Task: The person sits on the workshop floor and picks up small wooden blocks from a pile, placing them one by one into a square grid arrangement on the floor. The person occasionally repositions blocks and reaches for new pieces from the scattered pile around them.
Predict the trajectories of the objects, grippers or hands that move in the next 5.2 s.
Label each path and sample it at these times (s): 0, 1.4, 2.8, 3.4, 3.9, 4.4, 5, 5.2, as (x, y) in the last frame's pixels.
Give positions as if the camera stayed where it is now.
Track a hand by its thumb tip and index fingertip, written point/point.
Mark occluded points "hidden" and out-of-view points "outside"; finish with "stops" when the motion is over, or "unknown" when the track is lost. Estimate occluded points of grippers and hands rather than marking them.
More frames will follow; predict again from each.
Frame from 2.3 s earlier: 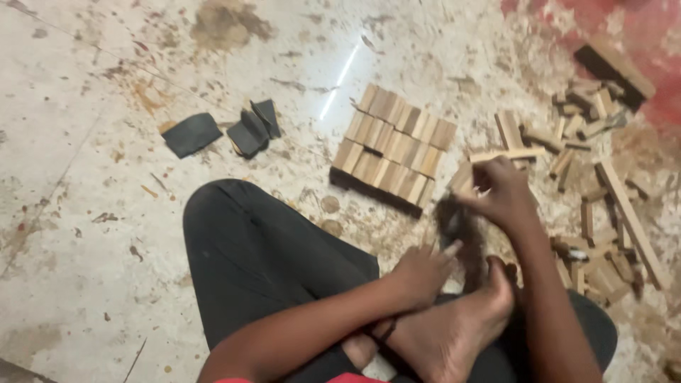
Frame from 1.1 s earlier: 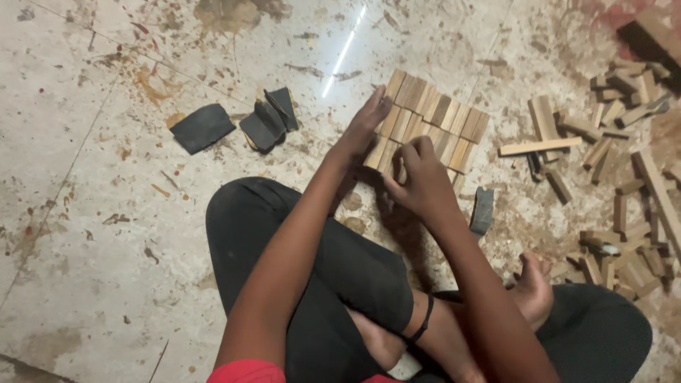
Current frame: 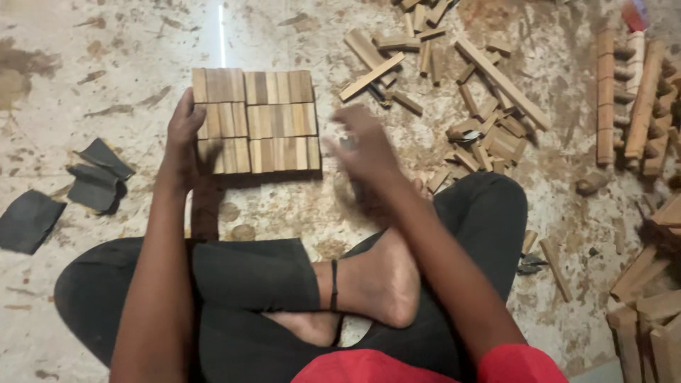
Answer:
tan wooden block: hidden (502, 125) (349, 222) (342, 200) (344, 150) (344, 159) (346, 158) (346, 154)
left hand: (203, 109)/(204, 85) (193, 144)/(168, 119) (351, 224)/(361, 206) (344, 200)/(354, 198) (353, 195)/(348, 179) (364, 214)/(362, 204) (363, 209)/(361, 199) (363, 202)/(361, 196)
right hand: (327, 141)/(334, 119) (491, 131)/(508, 131) (346, 195)/(353, 192) (342, 223)/(338, 177) (354, 163)/(353, 130) (358, 168)/(346, 138) (353, 163)/(340, 148) (354, 164)/(340, 145)

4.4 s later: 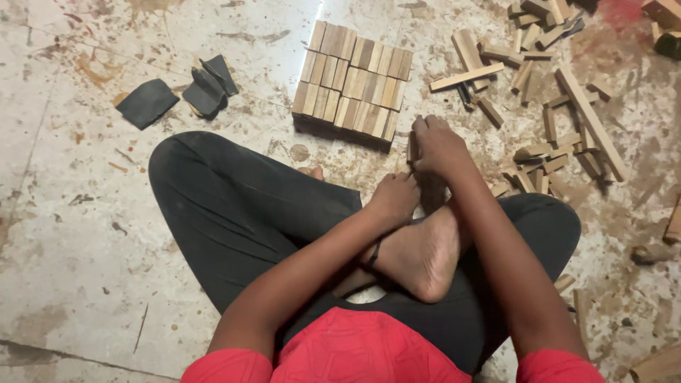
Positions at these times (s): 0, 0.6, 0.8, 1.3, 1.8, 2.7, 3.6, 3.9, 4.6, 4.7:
tan wooden block: (413, 147) (414, 147) (416, 143) (440, 104) (363, 46) (364, 53) stops
reddish-brown wooden block: hidden hidden hidden hidden hidden hidden hidden hidden (583, 184) (581, 155)
left hand: (409, 207)/(410, 198) (410, 202)/(411, 193) (412, 196)/(412, 190) (417, 199)/(419, 197) (435, 211)/(439, 206) (414, 210)/(412, 209) (409, 212)/(406, 201) (411, 209)/(408, 201) stops
right hand: (420, 162)/(419, 131) (417, 155)/(410, 138) (418, 156)/(412, 135) (428, 120)/(435, 89) (368, 68)/(377, 30) (547, 161)/(560, 148) (576, 209)/(572, 179) (561, 205)/(552, 185) (578, 192)/(582, 167) (572, 175)/(585, 143)

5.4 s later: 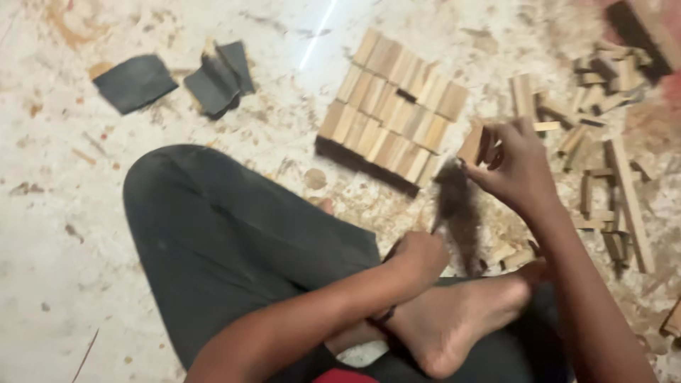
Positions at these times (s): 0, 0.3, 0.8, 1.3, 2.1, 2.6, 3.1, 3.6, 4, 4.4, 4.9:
reddish-brown wooden block: (475, 143) (404, 122) (400, 115) stops
narrow grey sandpaper strip: (447, 191) (454, 208) (458, 213) (444, 226) (462, 192) (428, 202) (428, 195) (412, 187) (412, 188) (420, 188) (429, 191)
left hand: (432, 259)/(432, 255) (435, 268)/(439, 258) (440, 277)/(448, 262) (437, 275)/(446, 262) (431, 277)/(431, 269) (408, 263)/(404, 258) (411, 265)/(403, 251) (393, 255)/(386, 245) (393, 256)/(383, 246) (402, 260)/(391, 246) (409, 262)/(405, 247)
right hand: (466, 166)/(487, 134) (403, 151)/(419, 106) (400, 144)/(417, 108) (399, 137)/(411, 125) (388, 137)/(405, 133) (487, 188)/(494, 162) (560, 303)/(580, 283) (552, 278)/(551, 258) (545, 293)/(568, 266) (537, 300)/(567, 276) (551, 297)/(557, 278)

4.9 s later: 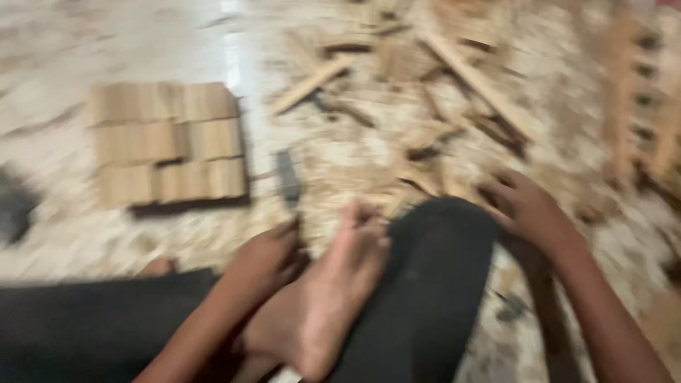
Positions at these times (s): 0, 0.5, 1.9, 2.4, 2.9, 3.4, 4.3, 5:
brown wooden block: (492, 199) (534, 190) (163, 186) (165, 181) stops
narrow grey sandpaper strip: (288, 181) (280, 180) hidden (336, 143) (330, 157) hidden hidden (300, 155)
left hand: (304, 259)/(297, 246) (320, 239)/(316, 235) (360, 238)/(364, 230) (377, 223)/(383, 212) (367, 235)/(373, 230) (341, 245)/(344, 242) (336, 239)/(339, 239) (331, 239)/(334, 239)
right hand: (488, 208)/(484, 186) (540, 200)/(516, 171) (207, 201)/(187, 169) (203, 200)/(191, 167) (199, 197)/(191, 170) (280, 182)/(299, 171) (262, 168)/(278, 165) (260, 165)/(277, 172)

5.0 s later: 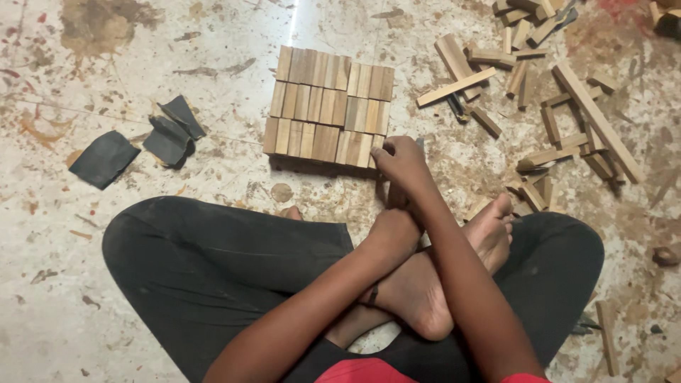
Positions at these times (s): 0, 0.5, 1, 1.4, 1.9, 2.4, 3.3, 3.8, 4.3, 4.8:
narrow grey sandpaper strip: (420, 149) (418, 156) (415, 165) stops
left hand: (411, 230)/(411, 231) (302, 146)/(310, 143) (271, 94)/(279, 89) (255, 75)/(276, 78) (271, 68)/(285, 57) (259, 61)/(272, 53) (321, 141)/(343, 164) (290, 158)/(318, 180) (244, 81)/(255, 74) (270, 80)/(297, 72)
right hand: (374, 149)/(383, 159) (391, 147)/(391, 158) (382, 144)/(378, 124) (395, 98)/(410, 86) (385, 95)/(396, 76) (386, 93)/(397, 78) (376, 51)/(359, 65) (388, 64)/(385, 57) (373, 158)/(408, 146) (355, 164)/(379, 143)

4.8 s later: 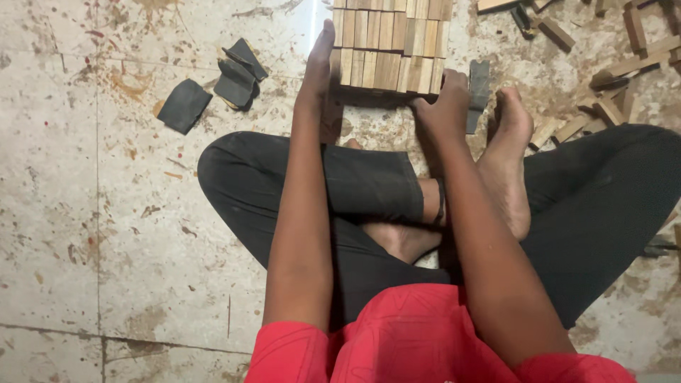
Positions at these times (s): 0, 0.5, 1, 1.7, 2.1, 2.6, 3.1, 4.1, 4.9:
right hand: (412, 95)/(437, 70) (416, 93)/(436, 71) (416, 96)/(442, 61) (436, 48)/(450, 25) (436, 54)/(449, 28) (441, 46)/(452, 25) (441, 35)/(455, 7) (440, 37)/(465, 5) (469, 219)/(484, 220)

